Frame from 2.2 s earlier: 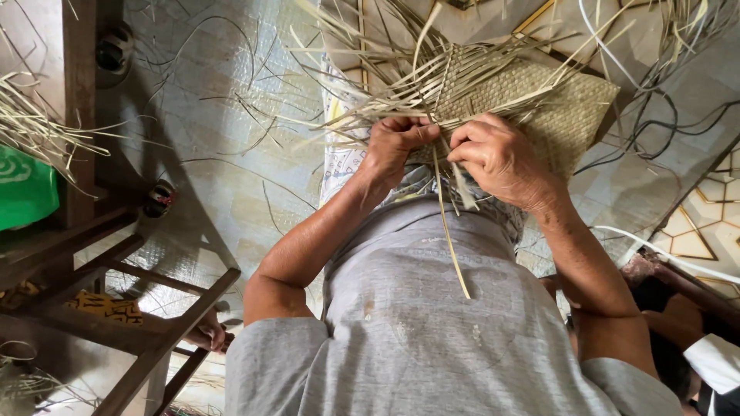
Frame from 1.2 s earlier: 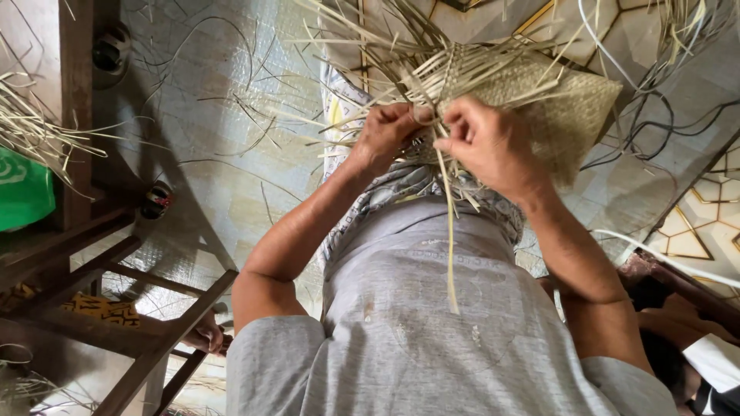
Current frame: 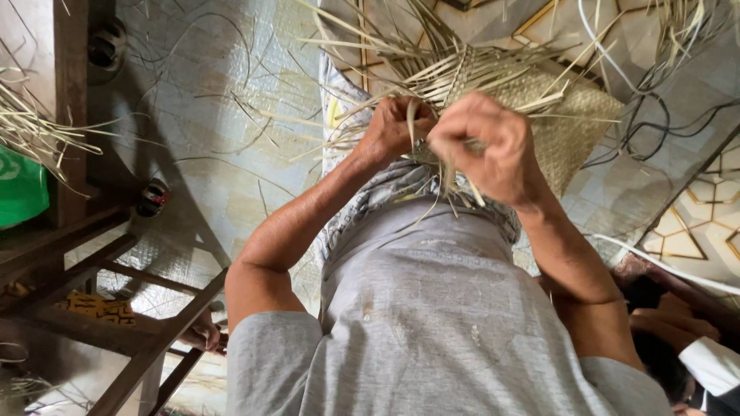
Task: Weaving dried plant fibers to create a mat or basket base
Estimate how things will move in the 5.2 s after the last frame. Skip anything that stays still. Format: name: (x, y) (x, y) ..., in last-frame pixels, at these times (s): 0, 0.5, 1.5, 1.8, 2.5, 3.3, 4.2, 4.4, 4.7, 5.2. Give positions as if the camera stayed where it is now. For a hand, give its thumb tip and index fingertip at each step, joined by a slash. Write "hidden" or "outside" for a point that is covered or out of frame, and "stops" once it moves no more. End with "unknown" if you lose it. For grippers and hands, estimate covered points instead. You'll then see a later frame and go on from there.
left hand: (437, 125)/(434, 122) (439, 125)/(438, 127) (440, 140)/(422, 143) (437, 134)/(433, 133) (440, 132)/(435, 135) (444, 130)/(443, 132) (453, 123)/(446, 124) (444, 122)/(441, 123) (441, 128)/(435, 124) (448, 131)/(434, 124)
right hand: (430, 140)/(432, 143) (447, 140)/(453, 121) (427, 105)/(430, 110) (453, 107)/(462, 113) (522, 86)/(543, 98) (449, 142)/(449, 144) (433, 171)/(439, 178) (549, 167)/(497, 208) (433, 164)/(444, 152) (452, 121)/(442, 115)

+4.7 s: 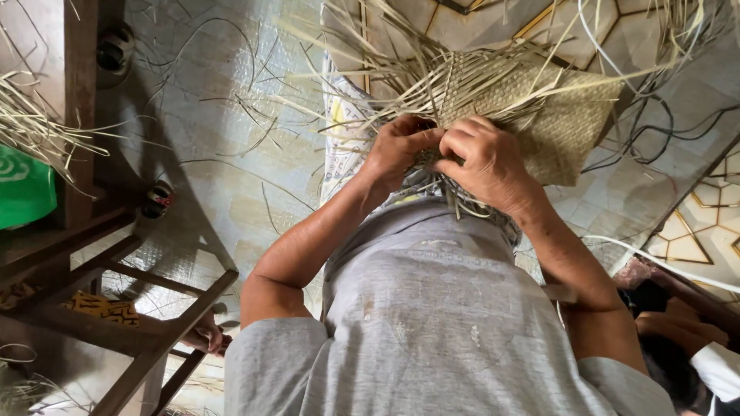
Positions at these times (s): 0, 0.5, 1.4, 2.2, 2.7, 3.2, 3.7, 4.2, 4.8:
thin brown weaving pick: hidden (408, 134) (397, 140) (394, 128) (406, 119) (406, 112) (416, 98) (411, 105) (406, 112)
left hand: (443, 130)/(437, 126) (449, 132)/(436, 126) (435, 131)/(427, 121) (438, 119)/(432, 118) (443, 123)/(438, 120) (454, 111)/(448, 112) (443, 115)/(447, 110) (441, 125)/(445, 117) (442, 129)/(443, 125)
right hand: (435, 165)/(446, 153) (454, 122)/(443, 116) (419, 135)/(412, 126) (465, 112)/(461, 111) (459, 123)/(456, 107) (456, 132)/(458, 101) (455, 141)/(461, 105) (452, 147)/(456, 108) (442, 138)/(435, 135)

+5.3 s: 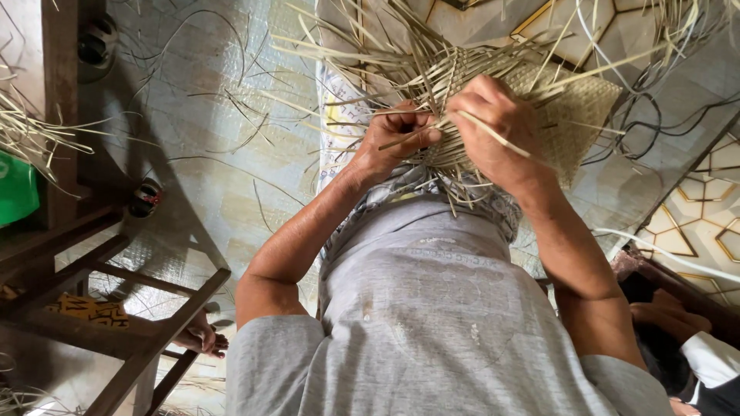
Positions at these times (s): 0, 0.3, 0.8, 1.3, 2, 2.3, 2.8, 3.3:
woven straw basket with loose fiber ends: (509, 113) (510, 113) (513, 115) (507, 113) (507, 115) (509, 116) (509, 118) (538, 141)
thin brown weaving pick: (400, 141) (403, 130) (403, 134) (403, 134) (400, 137) (399, 138) (397, 138) (415, 160)
left hand: (439, 134)/(429, 136) (441, 132)/(436, 128) (447, 130)/(428, 143) (437, 123)/(435, 126) (433, 117)/(437, 114) (436, 119)/(439, 116) (442, 119)/(441, 127) (463, 141)/(456, 152)
right hand: (450, 107)/(452, 109) (460, 120)/(471, 126) (453, 125)/(453, 125) (430, 116)/(433, 112) (452, 85)/(462, 97) (456, 116)/(463, 117) (505, 79)/(508, 94) (588, 69)/(593, 60)

